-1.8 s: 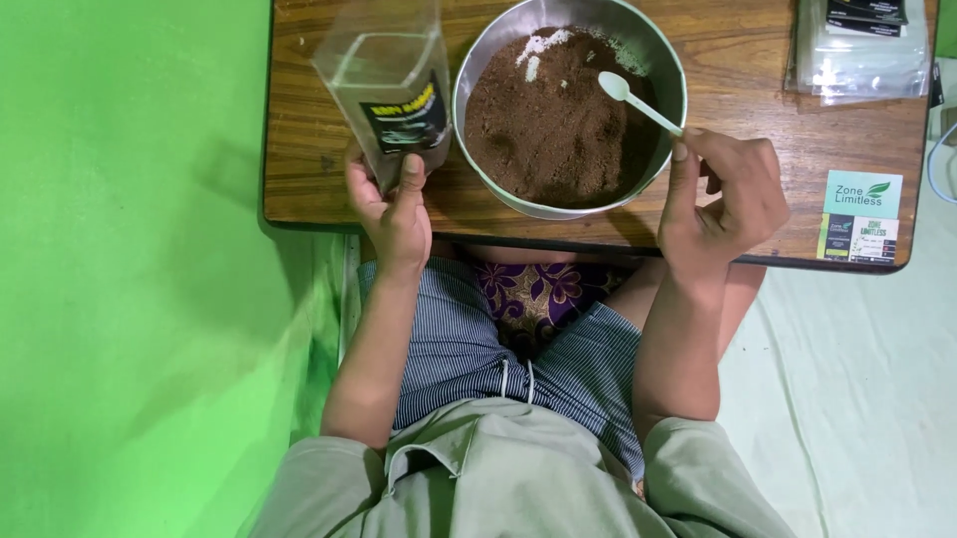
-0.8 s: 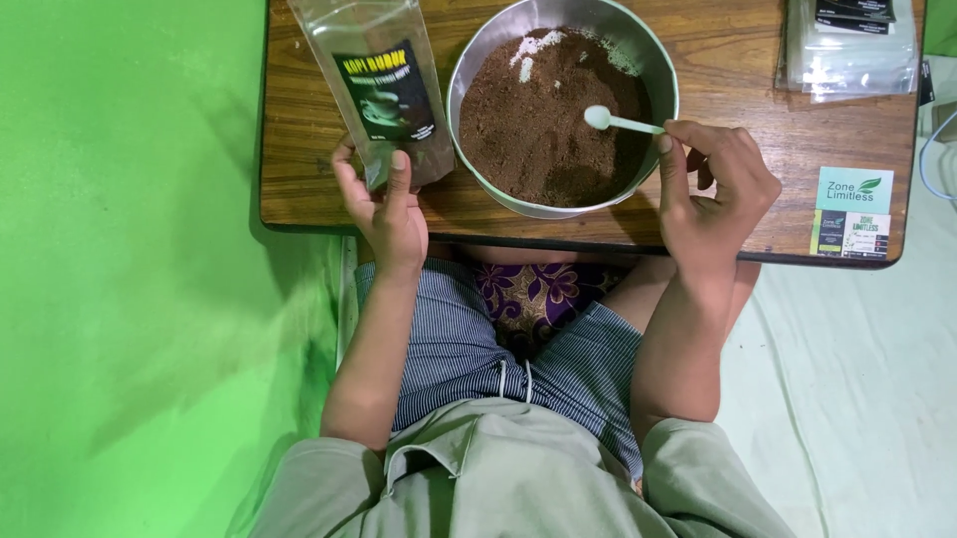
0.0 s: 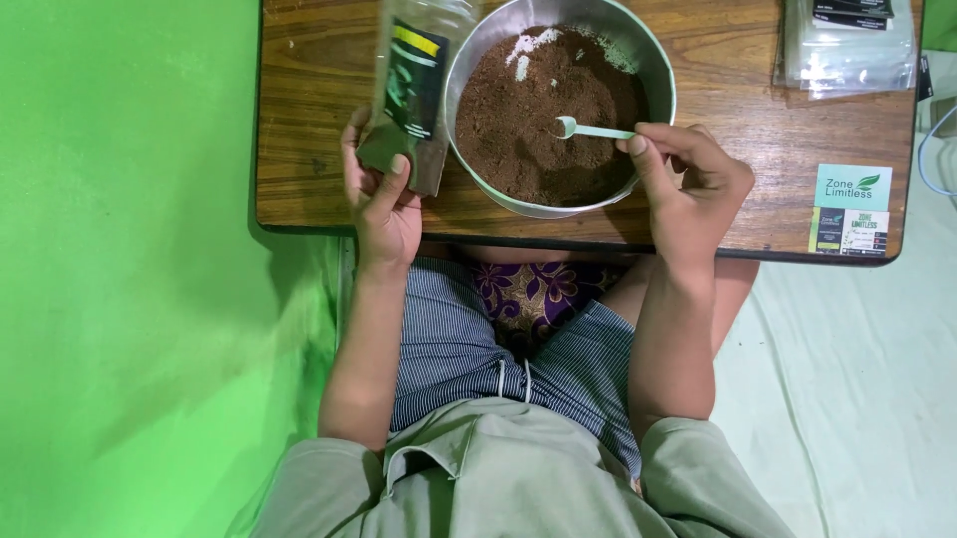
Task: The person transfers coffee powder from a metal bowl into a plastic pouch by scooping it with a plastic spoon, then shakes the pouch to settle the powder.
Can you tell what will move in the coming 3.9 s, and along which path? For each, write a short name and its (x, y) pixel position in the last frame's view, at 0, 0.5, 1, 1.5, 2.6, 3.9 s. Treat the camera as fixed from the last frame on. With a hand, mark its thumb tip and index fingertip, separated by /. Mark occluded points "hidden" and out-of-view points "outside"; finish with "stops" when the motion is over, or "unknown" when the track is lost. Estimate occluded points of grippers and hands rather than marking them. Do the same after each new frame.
clear plastic coffee pouch with black label: (414, 87) (479, 127) (490, 127) (435, 74) (354, 76) (563, 132)
white plastic spoon: (598, 131) (647, 92) (627, 95) (621, 108) (442, 59) (448, 80)
metal bowl of coffee powder: (559, 103) (559, 103) (559, 103) (559, 103) (426, 7) (418, 67)
left hand: (399, 154)/(366, 115) (426, 179)/(414, 117) (427, 171)/(420, 118) (415, 158)/(392, 108) (411, 149)/(367, 112) (520, 166)/(521, 149)
right hand: (630, 136)/(635, 125) (695, 124)/(714, 117) (667, 130)/(654, 137) (660, 137)/(643, 129) (483, 53)/(475, 29) (604, 166)/(603, 160)

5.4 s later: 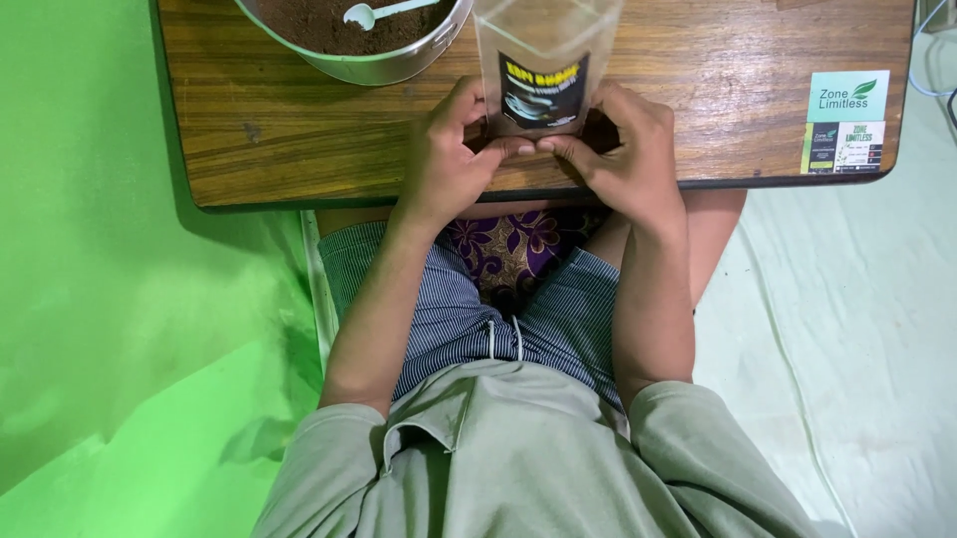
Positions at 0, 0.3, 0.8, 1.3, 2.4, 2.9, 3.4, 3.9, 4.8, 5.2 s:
clear plastic coffee pouch with black label: (543, 72) (606, 90) (604, 71) (609, 81) (595, 75) (590, 70) (606, 69) (603, 67) (556, 118) (554, 96)
left hand: (530, 141)/(506, 92) (530, 131)/(493, 48) (513, 109)/(494, 52) (504, 105)/(498, 59) (504, 109)/(496, 61) (502, 106)/(496, 62) (505, 114)/(499, 69) (510, 112)/(502, 69) (521, 144)/(524, 113) (538, 161)/(524, 101)
right hand: (541, 147)/(558, 96) (565, 121)/(602, 93) (564, 125)/(594, 113) (562, 126)/(584, 114) (558, 134)/(586, 132) (564, 128)/(589, 122) (567, 131)/(594, 130) (561, 128)/(586, 141) (566, 140)/(588, 109) (562, 145)/(588, 126)

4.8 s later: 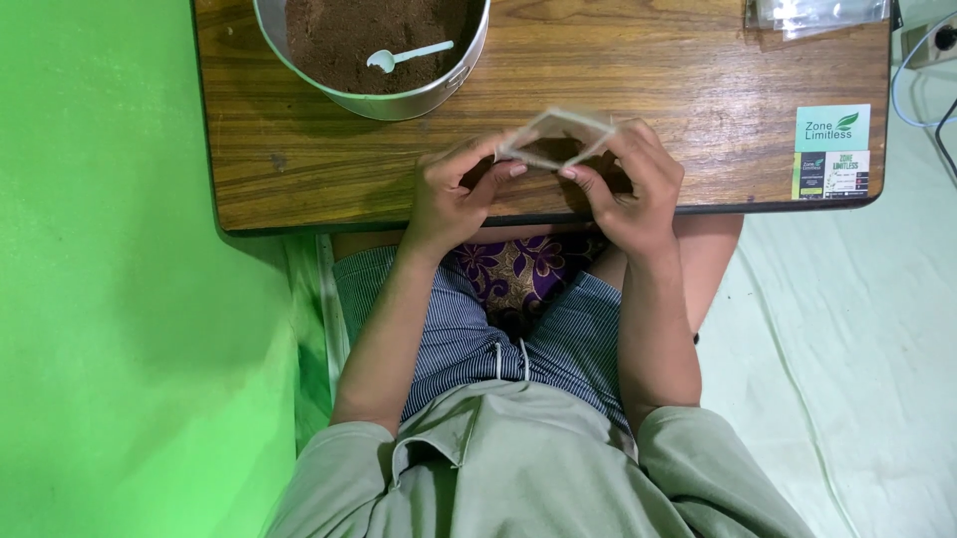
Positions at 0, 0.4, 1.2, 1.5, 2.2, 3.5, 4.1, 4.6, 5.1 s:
clear plastic coffee pouch with black label: (553, 140) (551, 120) (537, 92) (527, 84) (592, 98) (713, 53) (704, 99) (700, 102) (627, 149)
left hand: (520, 165)/(523, 137) (537, 180)/(523, 125) (537, 175)/(523, 140) (538, 168)/(525, 141) (550, 165)/(552, 133) (541, 200)/(561, 197) unknown
right hand: (563, 161)/(582, 132) (559, 165)/(583, 148) (564, 153)/(577, 144) (556, 158)/(576, 132) (569, 150)/(599, 134) (671, 114)/(676, 124) (705, 130)/(714, 141) (698, 128)/(711, 129) (609, 168)/(633, 139)

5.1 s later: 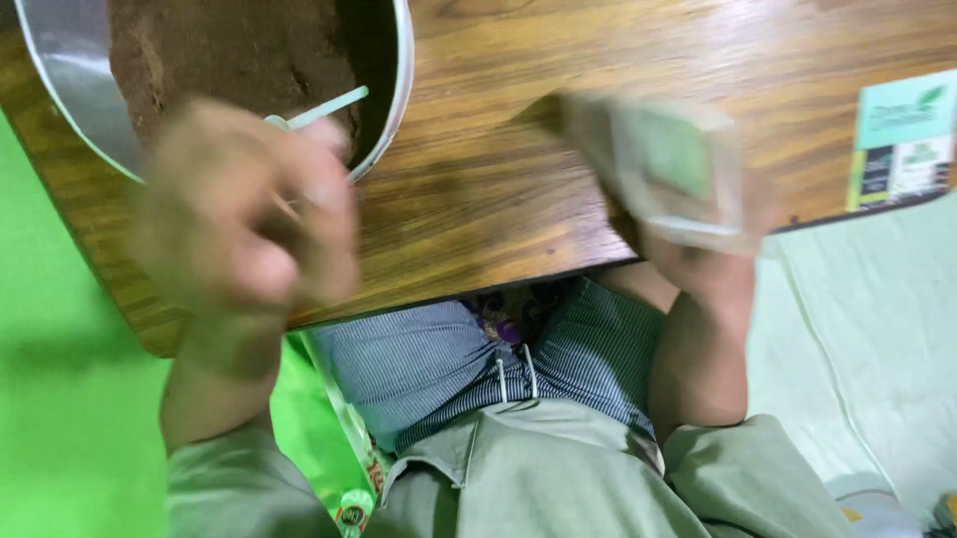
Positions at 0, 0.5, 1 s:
clear plastic coffee pouch with black label: (650, 161) (420, 233) (258, 293)
left hand: (338, 158)/(311, 234) (521, 219)/(449, 143) (355, 263)/(281, 210)
right hand: (625, 184)/(659, 151) (533, 251)/(531, 212) (576, 201)/(564, 105)

